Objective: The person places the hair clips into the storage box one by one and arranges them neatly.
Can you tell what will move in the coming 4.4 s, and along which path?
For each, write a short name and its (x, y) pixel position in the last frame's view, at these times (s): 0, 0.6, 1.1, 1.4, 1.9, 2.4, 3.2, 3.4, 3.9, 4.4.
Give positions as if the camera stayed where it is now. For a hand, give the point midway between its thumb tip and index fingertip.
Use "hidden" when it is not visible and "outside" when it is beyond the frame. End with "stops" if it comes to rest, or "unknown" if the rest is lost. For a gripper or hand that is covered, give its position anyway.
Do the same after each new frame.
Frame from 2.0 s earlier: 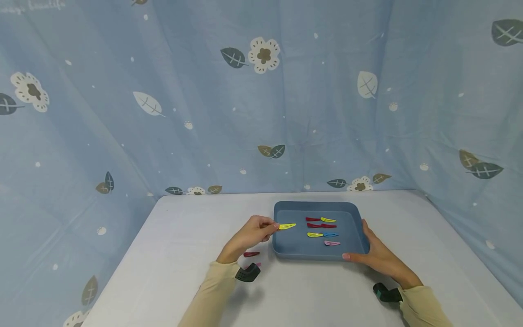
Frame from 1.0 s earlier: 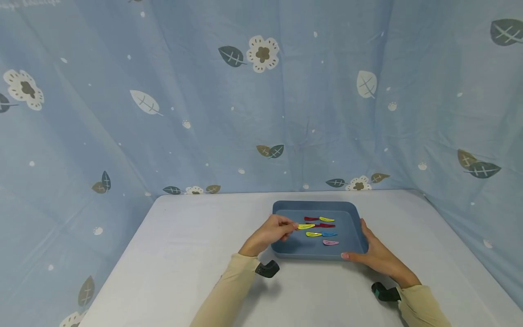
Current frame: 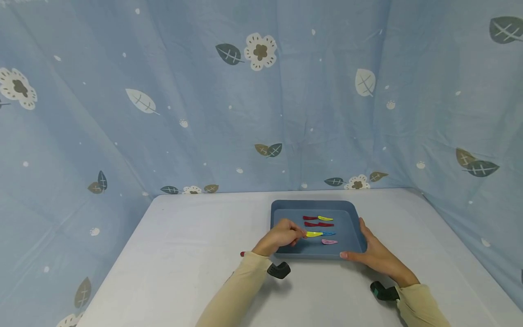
left hand: (305, 238) (306, 241) (305, 244) (304, 244) (305, 245) (305, 245) (295, 229) (289, 227) (264, 227) (248, 227)

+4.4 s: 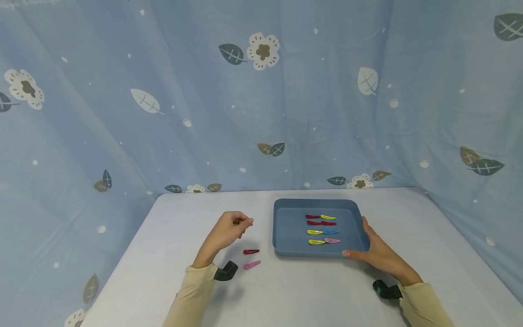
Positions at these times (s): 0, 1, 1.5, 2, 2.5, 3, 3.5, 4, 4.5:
dark red hair clip: (251, 252) (251, 252) (251, 252) (252, 250) (251, 247) (250, 244) (251, 237) (252, 230) (256, 220)
left hand: (251, 226) (243, 244) (241, 252) (243, 256) (243, 253) (241, 246) (242, 240) (241, 233) (247, 225)

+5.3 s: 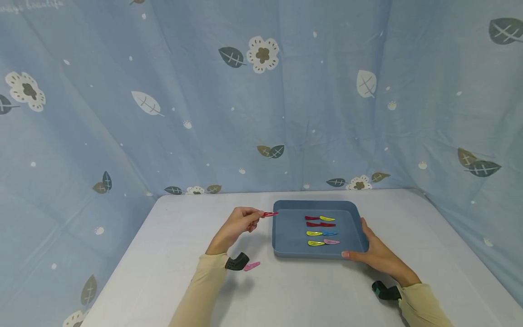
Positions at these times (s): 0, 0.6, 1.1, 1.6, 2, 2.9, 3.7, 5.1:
dark red hair clip: (270, 214) (281, 211) (288, 207) (294, 208) (294, 208) (299, 215) (300, 218) (299, 221)
left hand: (261, 217) (273, 215) (278, 213) (285, 211) (285, 213) (287, 217) (289, 216) (290, 221)

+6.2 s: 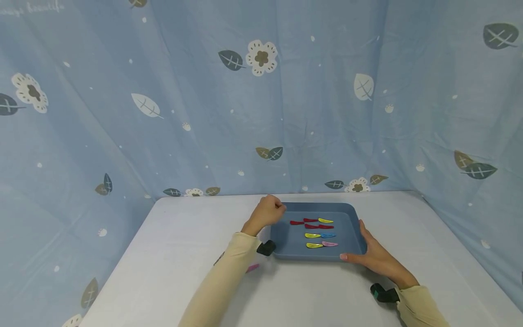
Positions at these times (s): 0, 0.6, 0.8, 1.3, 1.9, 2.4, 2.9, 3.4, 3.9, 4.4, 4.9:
pink hair clip: (252, 268) (252, 268) (252, 268) (252, 268) (252, 268) (252, 268) (251, 268) (250, 267) (250, 264) (251, 259) (251, 251)
left hand: (279, 214) (264, 210) (259, 215) (249, 229) (245, 251) (240, 263) (242, 275) (241, 277) (242, 273) (240, 266) (241, 257)

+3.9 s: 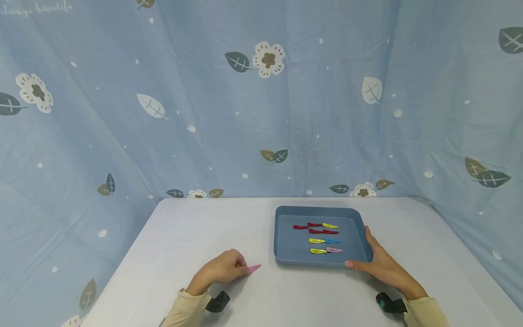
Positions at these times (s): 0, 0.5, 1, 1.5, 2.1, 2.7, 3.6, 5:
pink hair clip: (253, 269) (255, 264) (255, 256) (253, 246) (269, 234) (282, 228) (294, 227) (304, 240)
left hand: (244, 278) (243, 271) (244, 261) (243, 251) (259, 237) (273, 230) (286, 230) (291, 242)

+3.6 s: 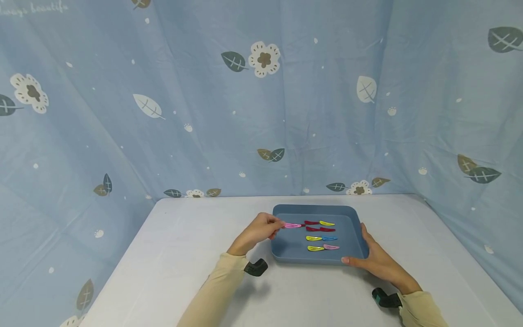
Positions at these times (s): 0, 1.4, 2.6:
pink hair clip: (291, 225) (301, 238) (301, 247)
left hand: (283, 228) (289, 240) (288, 247)

